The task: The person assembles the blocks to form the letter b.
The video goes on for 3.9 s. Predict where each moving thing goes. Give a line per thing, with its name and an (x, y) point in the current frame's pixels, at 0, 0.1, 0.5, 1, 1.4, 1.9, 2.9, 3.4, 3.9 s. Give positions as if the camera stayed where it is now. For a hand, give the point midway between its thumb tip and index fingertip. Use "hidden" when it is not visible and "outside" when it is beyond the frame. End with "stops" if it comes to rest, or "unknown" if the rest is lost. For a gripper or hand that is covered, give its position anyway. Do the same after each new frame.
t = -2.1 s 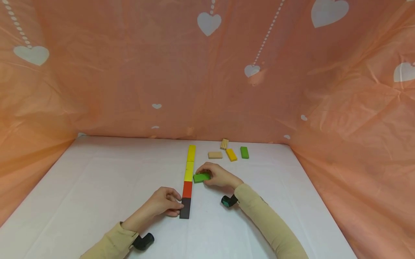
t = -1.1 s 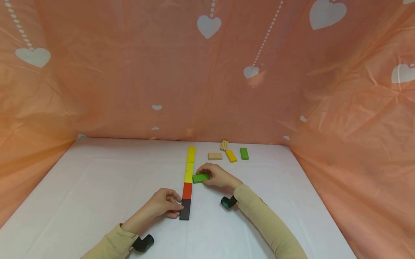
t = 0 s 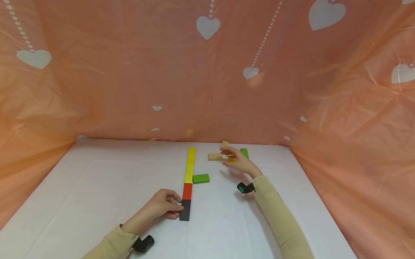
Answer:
orange-yellow block: (231, 158) (231, 158) (230, 155) (231, 155) (230, 156) (231, 160) (233, 158) (228, 162) (222, 173)
right hand: (220, 156) (222, 155) (227, 154) (226, 154) (227, 156) (228, 159) (226, 159) (223, 164) (216, 174)

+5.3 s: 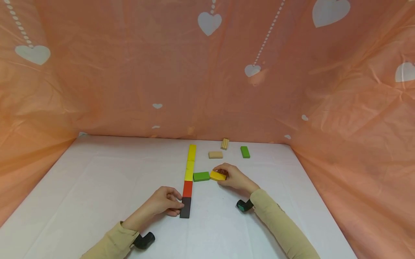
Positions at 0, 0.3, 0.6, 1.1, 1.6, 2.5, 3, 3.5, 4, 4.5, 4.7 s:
plain wooden block: (215, 155) (215, 155) (215, 155) (215, 155) (215, 155) (215, 154) (215, 155) (214, 156) (215, 156) (222, 155) (225, 161)
right hand: (213, 177) (215, 178) (216, 178) (221, 164) (218, 154) (210, 153) (211, 154) (210, 155) (209, 154) (220, 153) (223, 157)

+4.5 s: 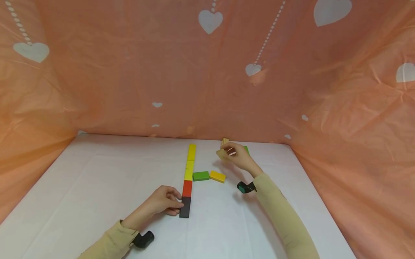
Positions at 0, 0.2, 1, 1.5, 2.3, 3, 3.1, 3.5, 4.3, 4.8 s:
plain wooden block: (222, 155) (225, 160) (232, 182) (230, 189) (229, 189) (227, 190) stops
right hand: (220, 152) (223, 157) (230, 177) (227, 184) (225, 185) (227, 190) stops

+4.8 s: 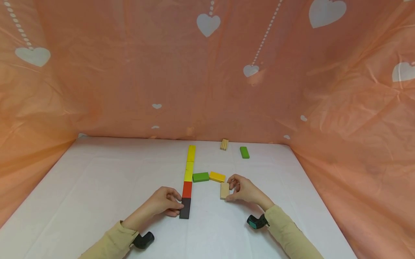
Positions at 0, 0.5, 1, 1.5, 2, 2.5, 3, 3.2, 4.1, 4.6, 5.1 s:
right hand: (225, 192) (225, 191) (225, 191) (226, 191) (225, 191) (227, 187) (226, 189) (225, 188) (243, 159) (243, 152) (242, 149)

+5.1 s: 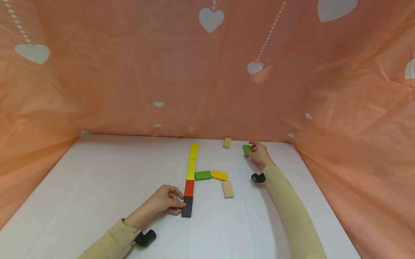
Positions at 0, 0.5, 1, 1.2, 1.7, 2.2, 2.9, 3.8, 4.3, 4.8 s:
green block: (247, 150) (244, 152) (243, 152) (243, 153) (244, 154) (245, 155) (247, 151) (222, 181) (210, 198) (204, 209)
right hand: (245, 148) (242, 151) (241, 151) (241, 151) (241, 153) (242, 155) (244, 151) (219, 180) (207, 198) (200, 208)

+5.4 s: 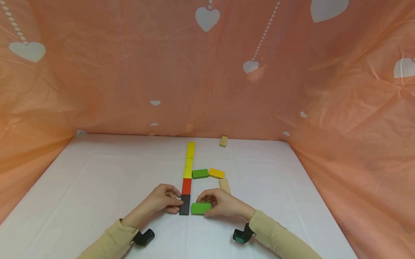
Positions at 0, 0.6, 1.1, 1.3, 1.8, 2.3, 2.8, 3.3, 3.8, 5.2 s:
right hand: (197, 209) (199, 209) (198, 208) (198, 208) (198, 208) (198, 207) (206, 182) (224, 150) (223, 142) (221, 144)

